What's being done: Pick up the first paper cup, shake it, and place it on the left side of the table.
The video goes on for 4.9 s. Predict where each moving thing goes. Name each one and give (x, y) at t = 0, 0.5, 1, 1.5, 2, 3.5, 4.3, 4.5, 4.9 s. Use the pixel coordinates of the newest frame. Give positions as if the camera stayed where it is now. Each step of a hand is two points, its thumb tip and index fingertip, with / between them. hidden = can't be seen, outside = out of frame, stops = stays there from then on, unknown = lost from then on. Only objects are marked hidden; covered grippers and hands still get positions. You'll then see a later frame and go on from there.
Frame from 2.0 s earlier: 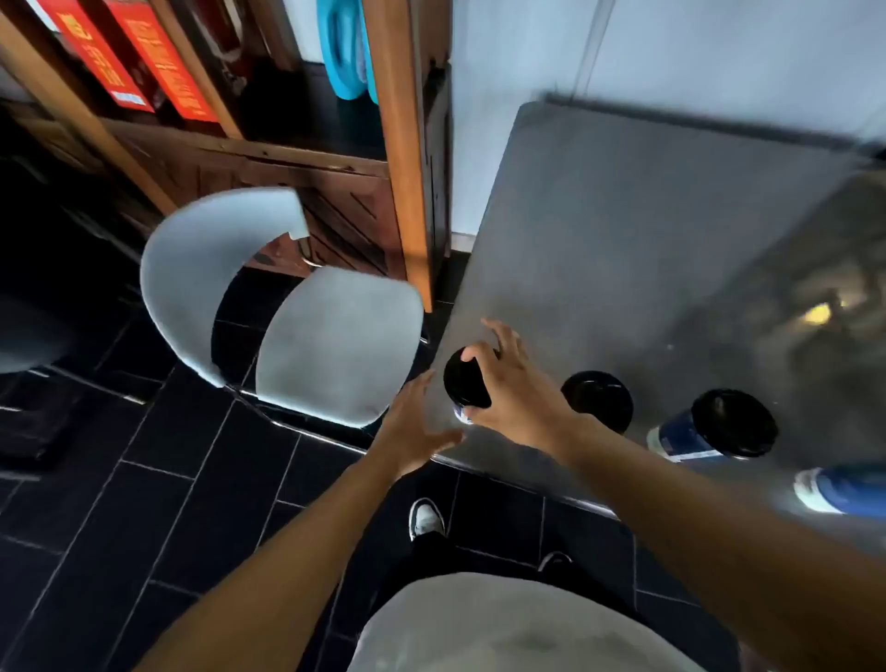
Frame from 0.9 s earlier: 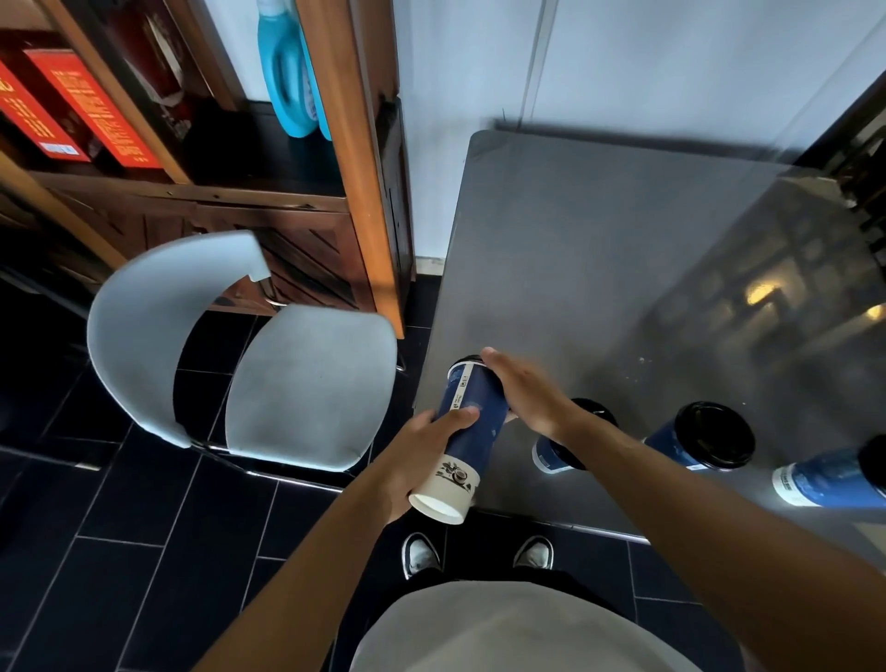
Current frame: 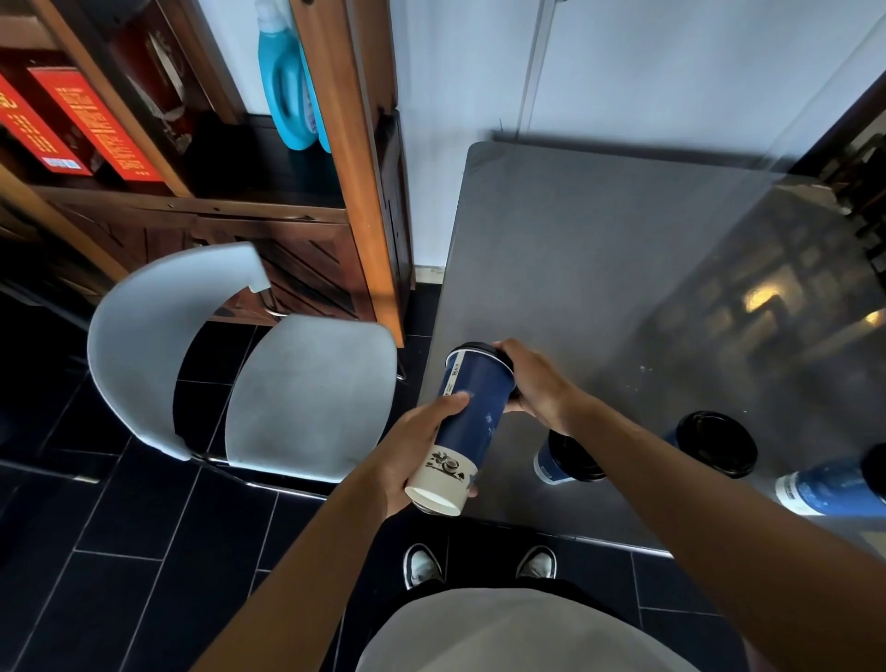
blue and white paper cup with black lid: (462, 428) (461, 445) (461, 454) (465, 453) (450, 436) (473, 397) (468, 379) (465, 373) (473, 387)
left hand: (471, 403)/(475, 421) (489, 454)/(471, 423) (496, 477)/(468, 430) (488, 492)/(465, 400) (446, 385)/(467, 408) (457, 349)/(469, 402) (444, 343)/(477, 385) (442, 346)/(484, 383) (456, 344)/(470, 376)
right hand: (495, 344)/(476, 366) (487, 363)/(463, 372) (475, 380)/(448, 394) (466, 389)/(443, 411) (469, 346)/(448, 355) (487, 332)/(467, 359) (496, 324)/(474, 351) (495, 326)/(471, 348) (490, 318)/(474, 350)

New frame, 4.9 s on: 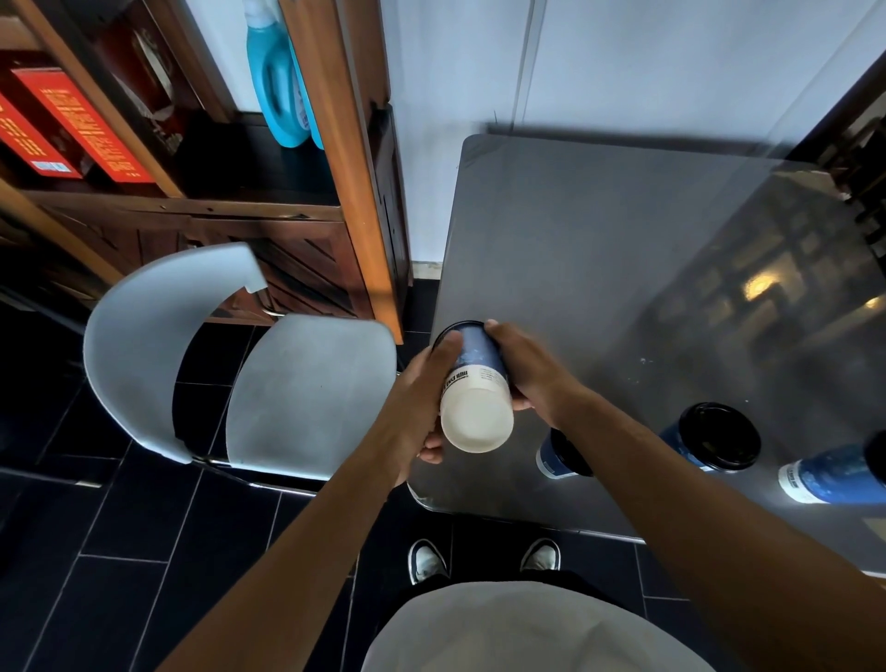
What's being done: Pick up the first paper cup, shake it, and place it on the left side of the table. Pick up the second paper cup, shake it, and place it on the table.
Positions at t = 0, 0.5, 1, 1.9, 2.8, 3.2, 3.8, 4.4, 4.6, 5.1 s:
blue and white paper cup with black lid: (473, 385) (471, 380) (466, 377) (467, 378) (474, 306) (475, 263) stops
blue and white paper cup with black lid: (561, 456) (561, 456) (561, 456) (561, 456) (561, 456) (561, 456) (561, 456) (561, 456) (561, 456) (604, 486)
left hand: (455, 343)/(469, 374) (453, 340)/(483, 396) (444, 351)/(487, 383) (454, 353)/(484, 378) (465, 340)/(455, 298) (467, 291)/(456, 258) (461, 298)/(432, 271) (533, 476)/(527, 399) (558, 490)/(550, 397) (623, 472)/(591, 450)
right hand: (488, 315)/(474, 348) (500, 313)/(485, 351) (496, 316)/(475, 355) (486, 319)/(470, 346) (476, 346)/(484, 293) (474, 292)/(483, 257) (489, 300)/(499, 265) (582, 410)/(589, 391) (581, 481)/(584, 428) (636, 433)/(623, 413)

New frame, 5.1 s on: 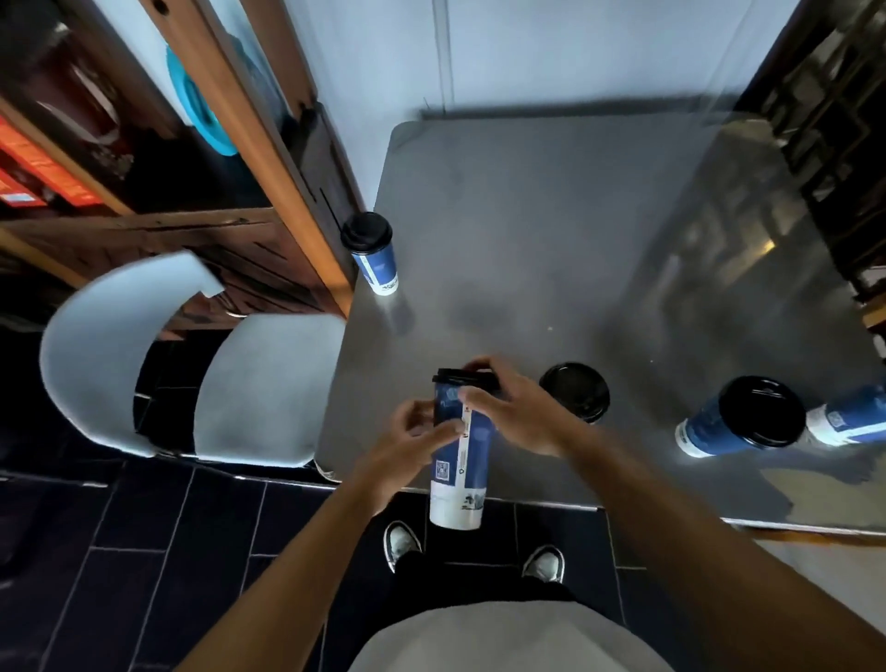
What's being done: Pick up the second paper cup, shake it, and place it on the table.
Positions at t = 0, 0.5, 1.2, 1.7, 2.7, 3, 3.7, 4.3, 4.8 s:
blue and white paper cup with black lid: (461, 448) (465, 406) (466, 387) (467, 377) (454, 360) (461, 366) (468, 352) (462, 345) (462, 342)
left hand: (462, 432)/(447, 414) (466, 359)/(492, 381) (478, 424)/(445, 387) (468, 400)/(438, 363) (437, 306)/(465, 338) (438, 316)/(468, 339) (448, 309)/(461, 339) (447, 304)/(463, 323) (443, 292)/(455, 324)
right hand: (461, 393)/(464, 376) (507, 316)/(486, 356) (462, 317)/(459, 359) (459, 312)/(447, 331) (486, 306)/(473, 293) (480, 312)/(466, 307) (480, 302)/(452, 321) (476, 293)/(464, 302) (470, 282)/(459, 302)

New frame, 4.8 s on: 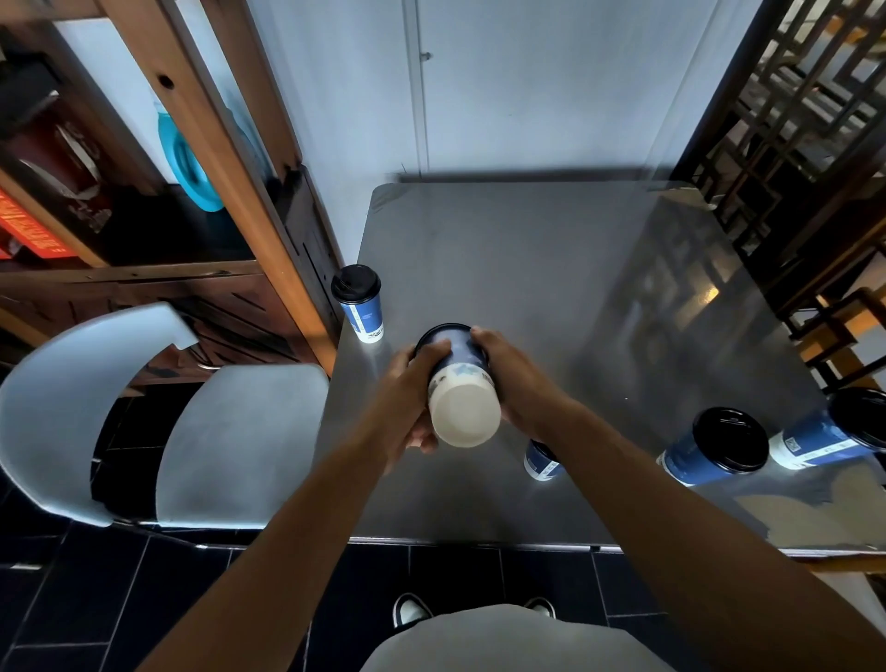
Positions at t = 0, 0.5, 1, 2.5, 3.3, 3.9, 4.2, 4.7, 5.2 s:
blue and white paper cup with black lid: (458, 384) (455, 384) (452, 378) (454, 364) (453, 372) (430, 365) (442, 318) (458, 285) (459, 297)
left hand: (446, 337)/(453, 367) (442, 343)/(450, 375) (438, 346)/(463, 378) (424, 346)/(456, 368) (432, 350)/(468, 365) (409, 368)/(422, 344) (435, 355)/(429, 324) (449, 315)/(439, 290) (450, 324)/(440, 299)
right hand: (468, 327)/(453, 347) (466, 327)/(458, 333) (464, 324)/(455, 334) (482, 319)/(468, 324) (480, 319)/(465, 322) (438, 398)/(448, 345) (451, 359)/(465, 316) (462, 317)/(460, 296) (464, 329)/(460, 304)

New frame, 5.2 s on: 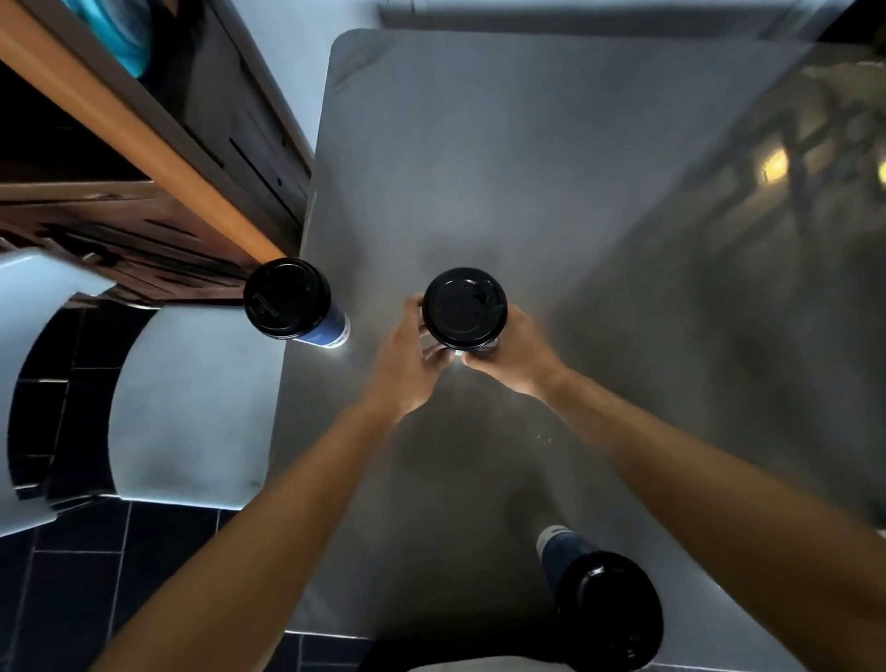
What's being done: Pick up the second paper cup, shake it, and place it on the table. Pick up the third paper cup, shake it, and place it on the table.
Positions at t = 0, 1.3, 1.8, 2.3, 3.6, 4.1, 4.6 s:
blue and white paper cup with black lid: (599, 599) (599, 599) (637, 663) (668, 633) outside outside (653, 631)
left hand: (448, 349)/(434, 304) (557, 641)/(593, 556) (644, 659)/(642, 585) outside/(670, 588) outside outside/(683, 600) (677, 637)/(689, 627)
right hand: (469, 356)/(466, 306) outside/(652, 617) outside/(707, 612) (746, 608)/(699, 600) outside/(702, 668) (822, 651)/(757, 629) (711, 630)/(666, 602)

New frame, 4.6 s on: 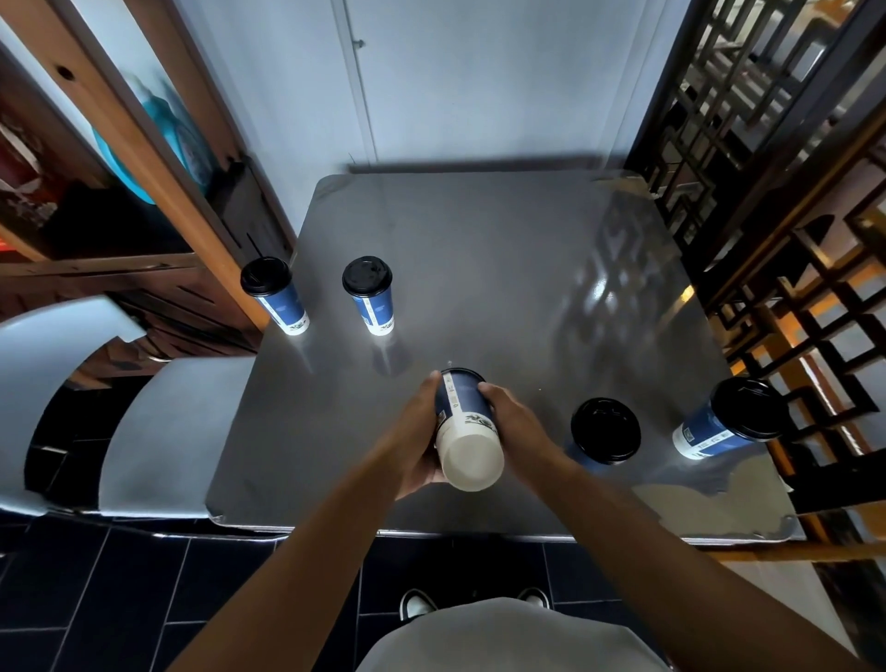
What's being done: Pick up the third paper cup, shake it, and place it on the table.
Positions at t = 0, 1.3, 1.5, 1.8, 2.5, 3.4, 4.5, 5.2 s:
blue and white paper cup with black lid: (467, 428) (467, 427) (464, 419) (463, 423) (466, 409) (468, 408) (460, 413) (464, 406)
left hand: (443, 372)/(475, 404) (458, 382)/(460, 422) (454, 380)/(472, 421) (447, 385)/(458, 425) (448, 377)/(476, 413) (447, 371)/(480, 416) (452, 370)/(475, 401) (443, 370)/(476, 403)
right hand: (475, 387)/(462, 393) (481, 369)/(462, 389) (488, 375)/(469, 390) (489, 373)/(476, 379) (488, 363)/(474, 378) (492, 357)/(475, 370) stops

